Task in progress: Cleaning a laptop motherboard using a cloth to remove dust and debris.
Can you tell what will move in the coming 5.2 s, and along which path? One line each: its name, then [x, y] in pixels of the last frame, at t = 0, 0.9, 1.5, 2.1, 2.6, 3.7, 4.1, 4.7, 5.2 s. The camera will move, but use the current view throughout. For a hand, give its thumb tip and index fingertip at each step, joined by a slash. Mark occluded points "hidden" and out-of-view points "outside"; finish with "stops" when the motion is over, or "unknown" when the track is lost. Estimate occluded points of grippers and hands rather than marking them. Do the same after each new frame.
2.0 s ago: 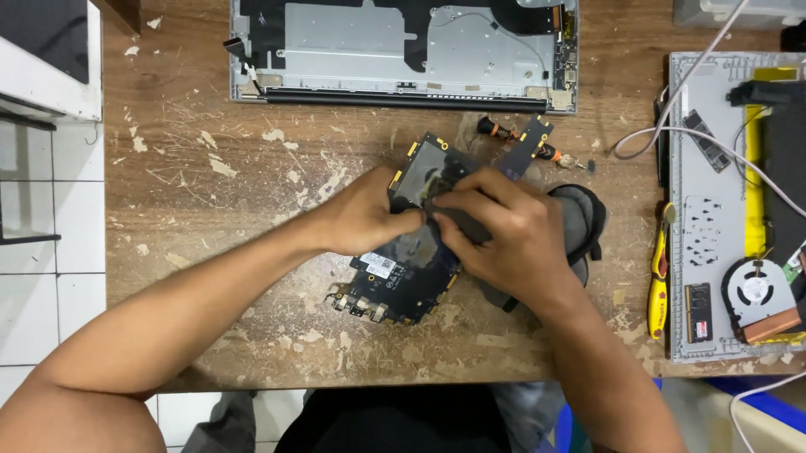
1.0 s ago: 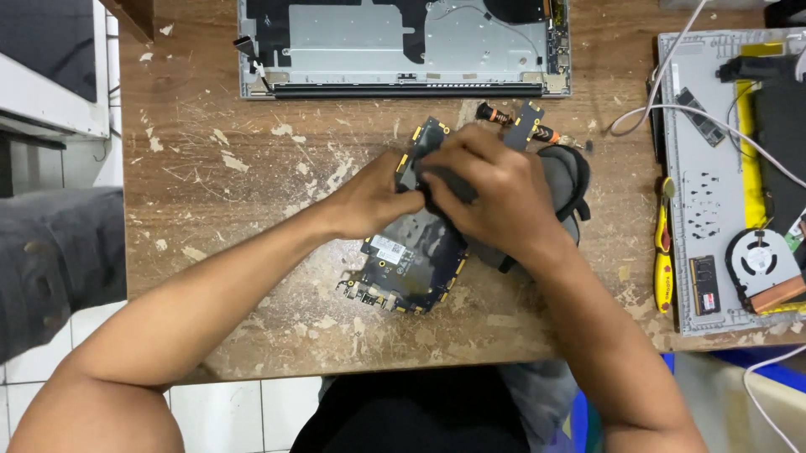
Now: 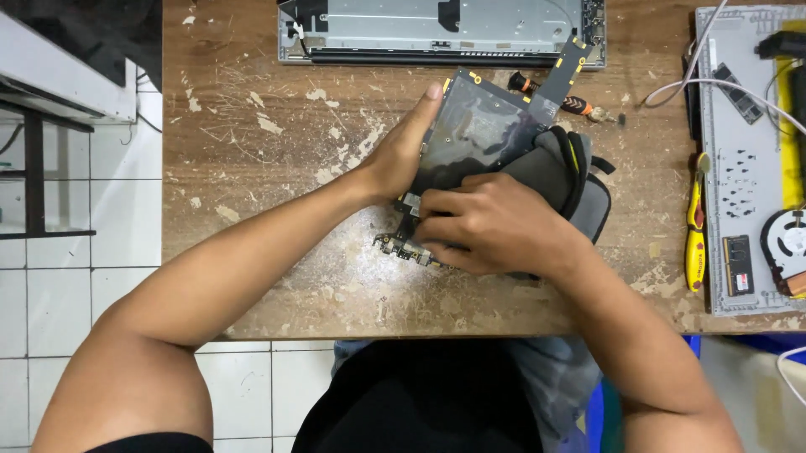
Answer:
black laptop motherboard: [463, 164] [470, 157] [474, 147] [466, 142] [465, 135] [461, 135] [462, 133] [460, 131] [446, 123]
gray cloth with black trim: [548, 182] [585, 186] [564, 197] [583, 195] [584, 185] [587, 175] [588, 175] [593, 170] [598, 169]
left hand: [439, 86]/[481, 104] [457, 110]/[421, 155] [476, 119]/[453, 124] [465, 117]/[456, 118] [465, 117]/[458, 118] [464, 112]/[450, 137] [464, 112]/[457, 145] [462, 109]/[454, 130] [445, 99]/[437, 116]
right hand: [424, 240]/[424, 237] [472, 200]/[466, 195] [461, 260]/[465, 252] [471, 229]/[470, 212] [470, 233]/[468, 217] [502, 212]/[494, 207] [474, 219]/[474, 215] [492, 214]/[491, 212] [520, 175]/[521, 172]

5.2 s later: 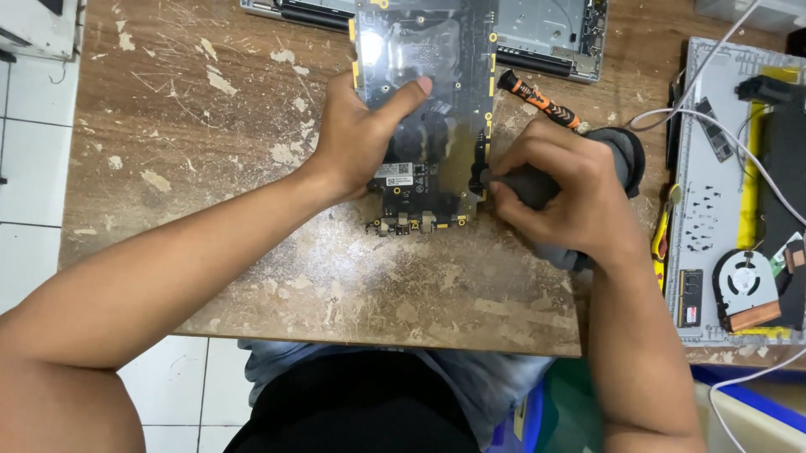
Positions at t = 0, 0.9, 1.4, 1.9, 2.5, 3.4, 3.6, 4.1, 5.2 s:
black laptop motherboard: [426, 111] [426, 111] [428, 117] [434, 133] [447, 152] [458, 182] [459, 187] [464, 207] [456, 185]
gray cloth with black trim: [582, 186] [590, 180] [585, 184] [577, 190] [565, 198] [574, 202] [576, 195] [585, 192] [578, 198]
left hand: [427, 83]/[416, 101] [427, 84]/[409, 107] [435, 93]/[408, 116] [437, 108]/[419, 131] [457, 127]/[444, 146] [465, 164]/[453, 175] [466, 167]/[459, 171] [469, 195]/[475, 188] [454, 174]/[452, 184]
right hand: [499, 180]/[500, 178] [519, 160]/[523, 153] [495, 159]/[496, 151] [496, 174]/[505, 175] [516, 156]/[525, 149] [550, 151]/[564, 146] [578, 133]/[587, 131] [601, 118]/[612, 119] [553, 134]/[562, 135]

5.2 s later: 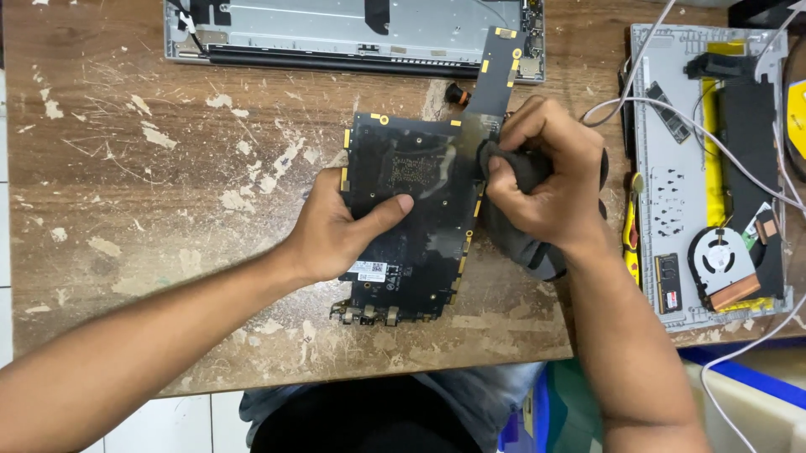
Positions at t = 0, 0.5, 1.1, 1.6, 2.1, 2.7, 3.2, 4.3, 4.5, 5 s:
black laptop motherboard: [411, 211] [401, 197] [400, 201] [399, 200] [397, 202] [397, 192] [386, 178] [389, 179] [379, 169] [374, 164]
gray cloth with black trim: [531, 211] [526, 219] [522, 224] [522, 228] [517, 228] [525, 234] [526, 241] [523, 239] [523, 244] [524, 247]
left hand: [407, 201]/[407, 210] [392, 179]/[392, 194] [403, 182]/[402, 196] [401, 183]/[400, 195] [402, 187]/[399, 197] [386, 170]/[388, 175] [365, 159]/[370, 159] [373, 156]/[377, 161] [362, 145]/[367, 148] [352, 136]/[355, 140]
right hand: [499, 149]/[507, 150] [474, 171]/[483, 164] [482, 165]/[490, 157] [475, 178]/[486, 162] [481, 168]/[496, 145] [468, 190]/[475, 157] [463, 206]/[464, 179] [462, 188]/[471, 163] [462, 210]/[458, 182] [467, 216]/[469, 190]

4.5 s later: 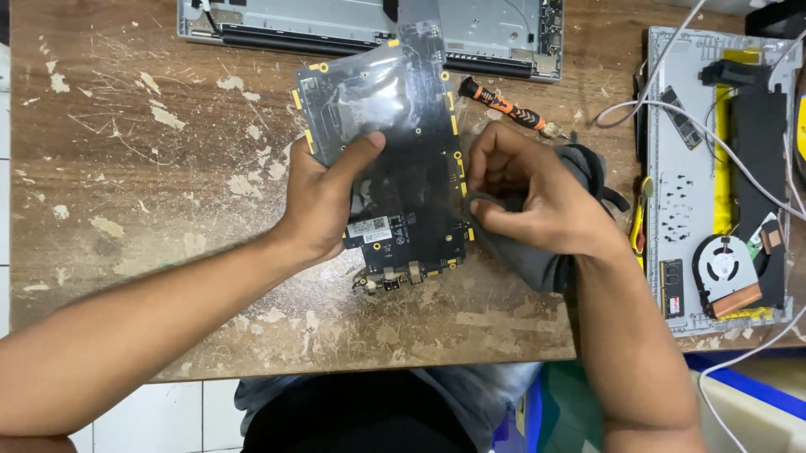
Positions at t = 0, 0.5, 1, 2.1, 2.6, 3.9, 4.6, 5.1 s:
black laptop motherboard: [393, 161] [388, 155] [385, 152] [372, 122] [351, 114] [336, 110] [352, 114] [368, 121]
gray cloth with black trim: [535, 243] [536, 246] [537, 248] [533, 231] [539, 229] [551, 215] [558, 222] [556, 222]
left hand: [377, 135]/[381, 139] [367, 125]/[370, 130] [363, 120]/[369, 128] [429, 228]/[432, 179] [430, 196]/[430, 160] [400, 165]/[405, 138] [414, 187]/[417, 157] [420, 199]/[427, 164]
right hand: [474, 206]/[472, 177] [479, 212]/[482, 186] [484, 222]/[482, 191] [503, 160]/[538, 147] [498, 173]/[500, 155] [455, 186]/[446, 187] [448, 202]/[446, 199] [455, 189]/[460, 184]

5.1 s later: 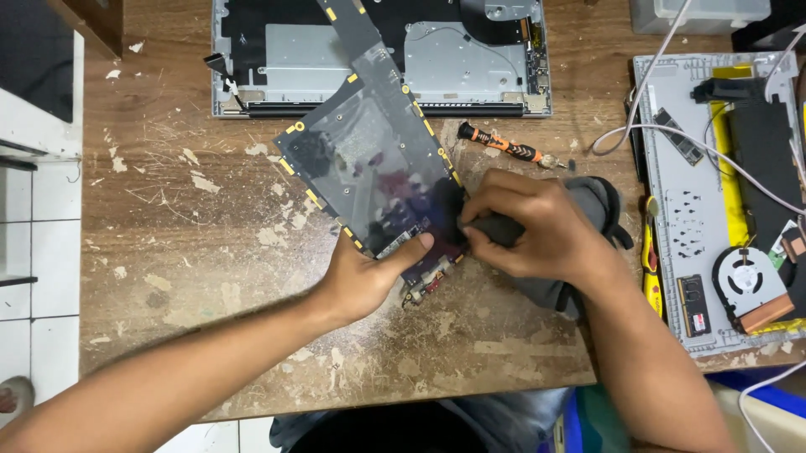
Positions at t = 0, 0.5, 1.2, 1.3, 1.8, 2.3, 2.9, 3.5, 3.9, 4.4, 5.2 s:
black laptop motherboard: [375, 174] [385, 177] [394, 186] [402, 192] [430, 211] [450, 238] [457, 253] [442, 251] [427, 261] [425, 276] [426, 285]
left hand: [427, 238]/[431, 206] [424, 235]/[427, 204] [429, 251]/[429, 216] [434, 252]/[435, 218] [445, 277]/[455, 243] [446, 306]/[458, 277] [450, 315]/[469, 283] [409, 222]/[433, 216] [423, 218]/[424, 220] [431, 227]/[440, 189] [439, 238]/[451, 205]
right hand: [458, 227]/[462, 223] [494, 194]/[501, 186] [490, 211]/[481, 200] [492, 213]/[486, 199] [502, 188]/[502, 174] [536, 175]/[541, 165] [530, 196]/[549, 195] [506, 191]/[526, 195] [498, 210]/[505, 204] [526, 164]/[541, 166] [525, 164]/[541, 157]

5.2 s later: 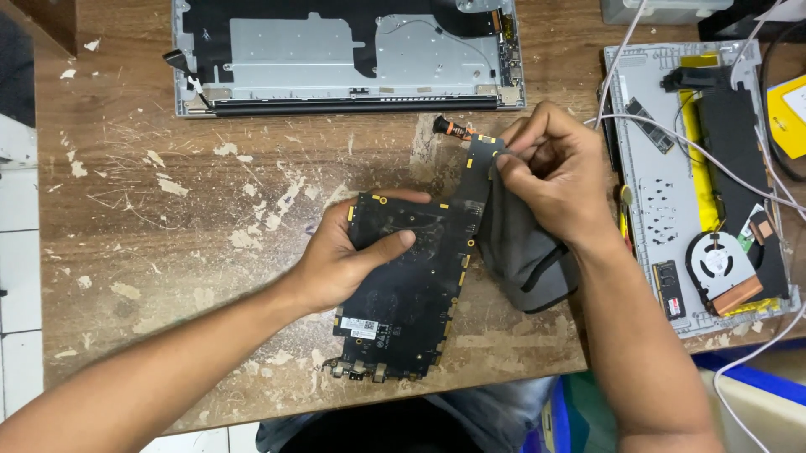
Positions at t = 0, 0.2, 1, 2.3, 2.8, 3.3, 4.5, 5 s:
gray cloth with black trim: [523, 239] [522, 239] [524, 239] [522, 237] [518, 245] [523, 254] stops
left hand: [415, 235]/[425, 200] [416, 238]/[426, 204] [410, 228]/[418, 194] [410, 231]/[420, 196] [405, 226]/[411, 192] [401, 219]/[406, 187] stops
right hand: [500, 157]/[515, 150] [499, 160]/[518, 156] [507, 160]/[516, 140] [498, 155]/[519, 138] [483, 177]/[502, 156] [474, 203]/[485, 179] stops

